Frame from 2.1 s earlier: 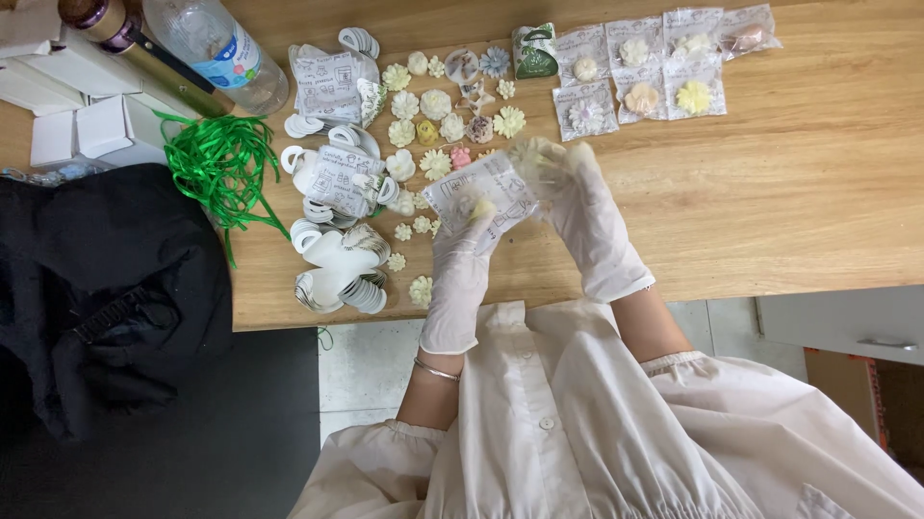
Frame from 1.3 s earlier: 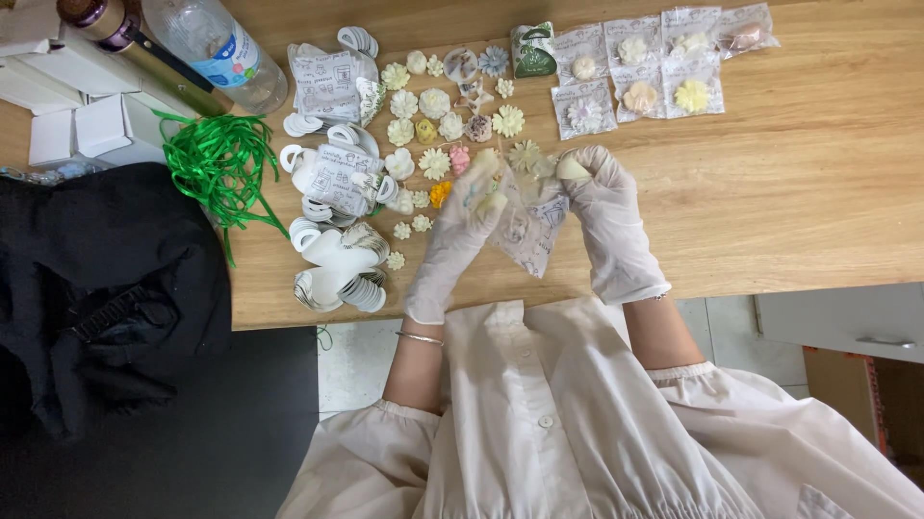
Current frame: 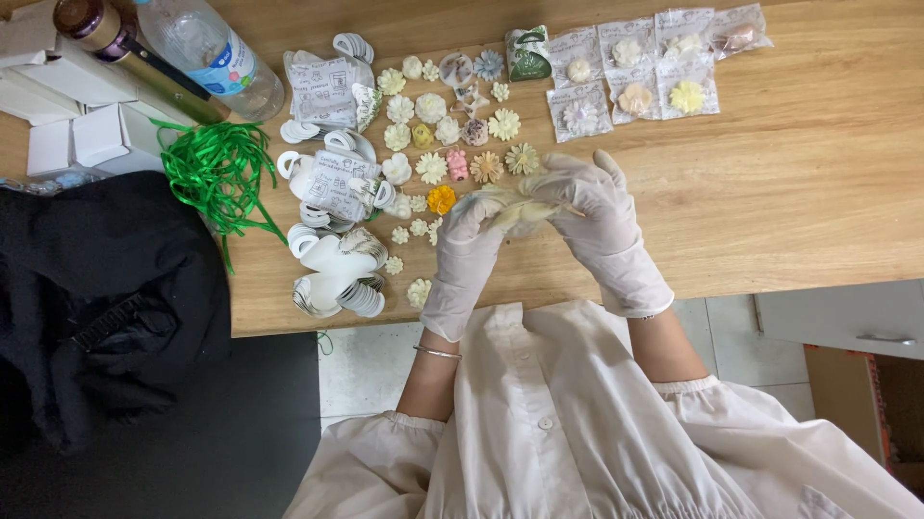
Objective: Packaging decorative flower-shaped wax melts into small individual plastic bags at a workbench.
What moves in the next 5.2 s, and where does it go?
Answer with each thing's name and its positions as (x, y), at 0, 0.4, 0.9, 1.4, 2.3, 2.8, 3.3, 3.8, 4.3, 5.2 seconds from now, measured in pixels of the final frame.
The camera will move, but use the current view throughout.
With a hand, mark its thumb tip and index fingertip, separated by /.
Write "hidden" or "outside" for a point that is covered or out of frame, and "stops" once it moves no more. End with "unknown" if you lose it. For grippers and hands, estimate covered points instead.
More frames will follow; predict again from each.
printed plastic bag with white flower wax melt: (523, 213) (521, 219) (525, 223) (539, 226) (725, 153) (777, 91) (761, 77) (773, 92) stops
small plastic bag with printed paper insert: (339, 185) (339, 185) (339, 185) (339, 185) (339, 185) (339, 185) (339, 185) (339, 185) (351, 197) (365, 189)
left hand: (514, 212)/(507, 211) (544, 227)/(512, 173) (496, 200)/(499, 195) (530, 213)/(527, 202) (544, 237)/(532, 212) (505, 273)/(497, 258) (505, 275)/(501, 262) (499, 262)/(492, 248) (350, 208)/(343, 196) (356, 193)/(348, 186)
right hand: (541, 210)/(533, 194) (544, 218)/(537, 215) (557, 209)/(553, 204) (570, 182)/(571, 185) (731, 178)/(724, 163) (778, 108)/(782, 103) (765, 94)/(789, 99) (630, 223)/(629, 224) (609, 234)/(605, 234) (613, 237)/(612, 240)

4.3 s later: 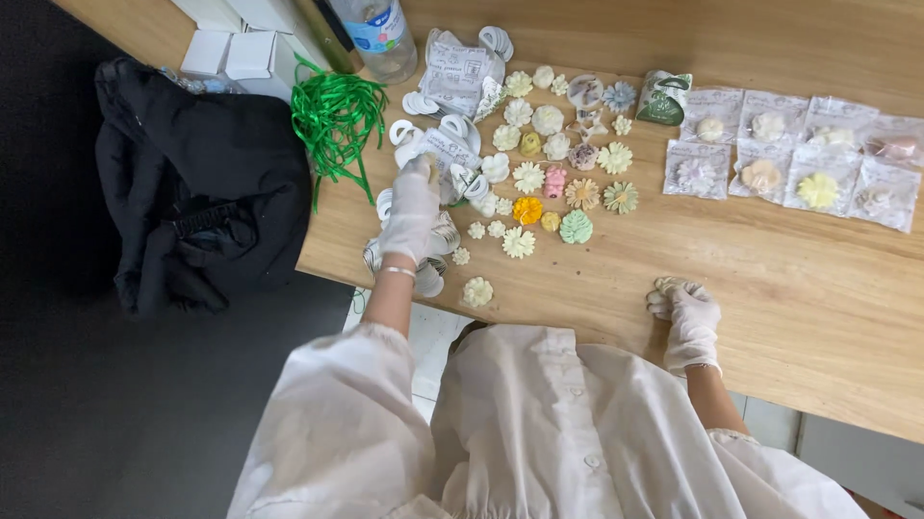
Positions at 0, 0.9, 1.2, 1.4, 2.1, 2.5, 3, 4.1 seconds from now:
small plastic bag with printed paper insert: (440, 161) (454, 161) (527, 139) (587, 143) (581, 229) (563, 240) (558, 200) (591, 208)
left hand: (435, 172)/(433, 159) (445, 161)/(439, 153) (493, 157)/(502, 125) (548, 157)/(560, 126) (534, 221)/(546, 174) (574, 196)/(587, 175) (603, 203)/(602, 199) (591, 203)/(581, 179)
right hand: (663, 283)/(660, 283) (666, 289)/(664, 291) (662, 257)/(675, 249) (646, 172)/(697, 126) (617, 190)/(620, 196) (629, 191)/(648, 184) (620, 192)/(607, 194) (614, 197)/(608, 195)

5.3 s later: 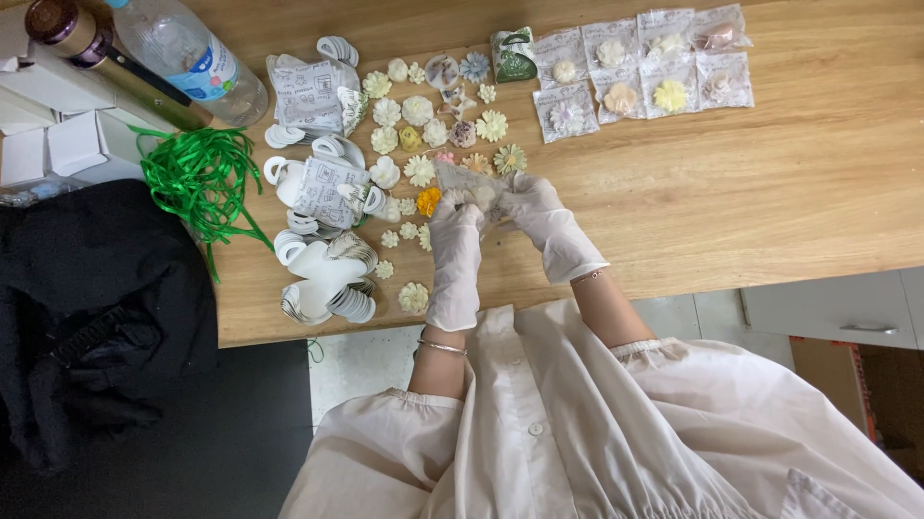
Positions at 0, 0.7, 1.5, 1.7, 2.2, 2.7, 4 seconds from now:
small plastic bag with printed paper insert: (471, 187) (494, 221) (455, 273) (446, 283) (466, 272) stops
sage green daisy wax melt: (510, 159) (510, 159) (510, 159) (508, 161) (545, 127) (526, 107) (508, 138)
left hand: (476, 209)/(477, 204) (519, 253)/(480, 194) (479, 302)/(429, 237) (471, 311)/(421, 244) (487, 302)/(443, 232) stops
right hand: (493, 196)/(491, 192) (511, 218)/(511, 220) (547, 147)/(544, 147) (506, 187)/(520, 134) (525, 141)/(561, 117) (505, 146)/(529, 72) (529, 114)/(496, 113)

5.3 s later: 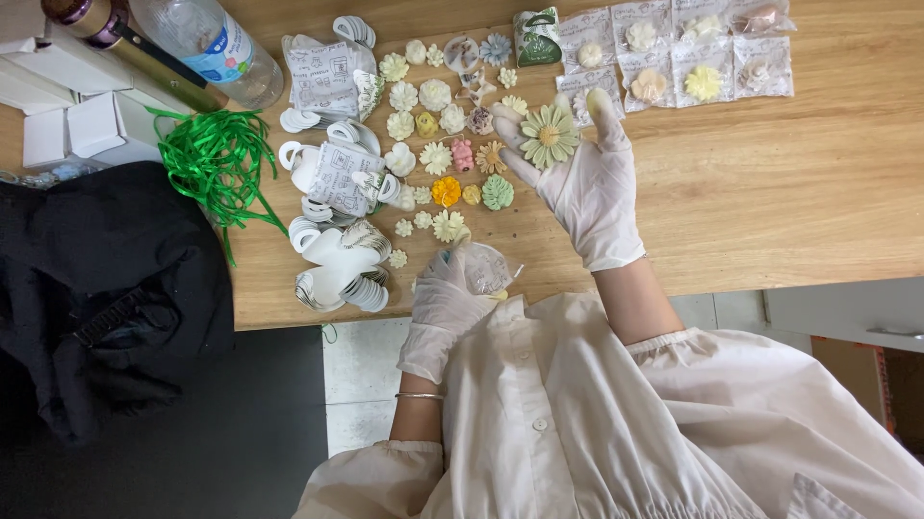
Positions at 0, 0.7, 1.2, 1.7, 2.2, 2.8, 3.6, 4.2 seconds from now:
sage green daisy wax melt: (549, 136) (547, 128) (561, 128) (578, 137) (564, 130) (556, 122) (553, 122) (560, 119)
right hand: (602, 97)/(557, 89) (595, 113)/(564, 78) (599, 121)/(556, 102) (602, 121)/(584, 105) (603, 130)/(583, 114) (593, 121)/(562, 82) (590, 123)/(565, 77) (582, 143)/(558, 90)

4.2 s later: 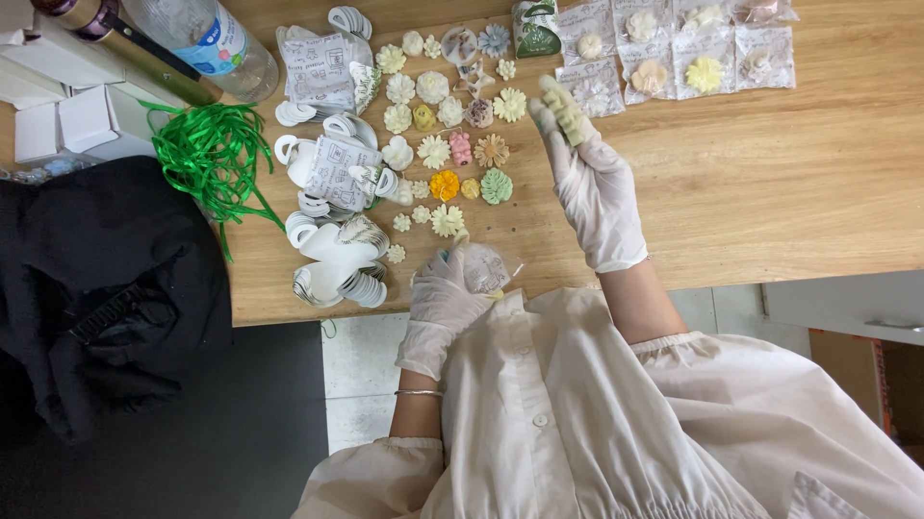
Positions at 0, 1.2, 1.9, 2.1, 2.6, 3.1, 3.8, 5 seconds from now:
small plastic bag with printed paper insert: (485, 267) (484, 267) (485, 267) (485, 268) (485, 269) (485, 269) (472, 229) (492, 219)
sage green daisy wax melt: (562, 114) (557, 111) (550, 110) (528, 138) (535, 144) (557, 138) (537, 157) (493, 217)
left hand: (501, 295)/(458, 231) (501, 295)/(460, 234) (502, 294)/(463, 232) (502, 295)/(462, 233) (501, 296)/(462, 234) (502, 294)/(461, 232) (490, 260)/(443, 179) (516, 262)/(468, 154)
right hand: (584, 138)/(559, 83) (585, 127)/(551, 85) (538, 134)/(553, 101) (533, 150)/(542, 127) (547, 157)/(548, 146) (552, 149)/(559, 137) (564, 148)/(555, 147) (518, 198)/(509, 201)

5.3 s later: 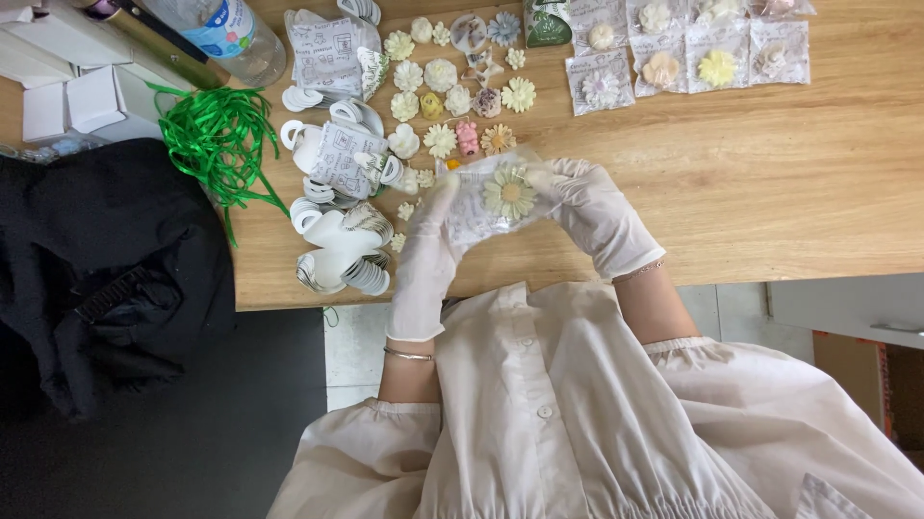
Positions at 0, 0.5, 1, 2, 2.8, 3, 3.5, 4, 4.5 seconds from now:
small plastic bag with printed paper insert: (488, 200) (493, 209) (488, 201) (483, 178) (509, 195) (518, 199) (539, 223) (555, 237) (600, 171)
sage green daisy wax melt: (508, 192) (500, 211) (496, 213) (485, 195) (504, 205) (514, 213) (538, 232) (558, 246) (606, 183)
left hand: (448, 186)/(461, 173) (518, 213)/(511, 190) (500, 209)/(493, 187) (462, 194)/(466, 172) (493, 195)/(490, 186) (506, 205)/(508, 196) (524, 215)/(528, 197) (529, 213)/(533, 213) (509, 227)/(507, 205)
right hand: (537, 176)/(529, 173) (515, 178)/(537, 173) (542, 188)/(521, 170) (524, 169)/(518, 159) (535, 185)/(554, 121) (533, 207)/(526, 187) (542, 215)/(542, 209) (582, 196)/(582, 162) (621, 186)/(617, 180)

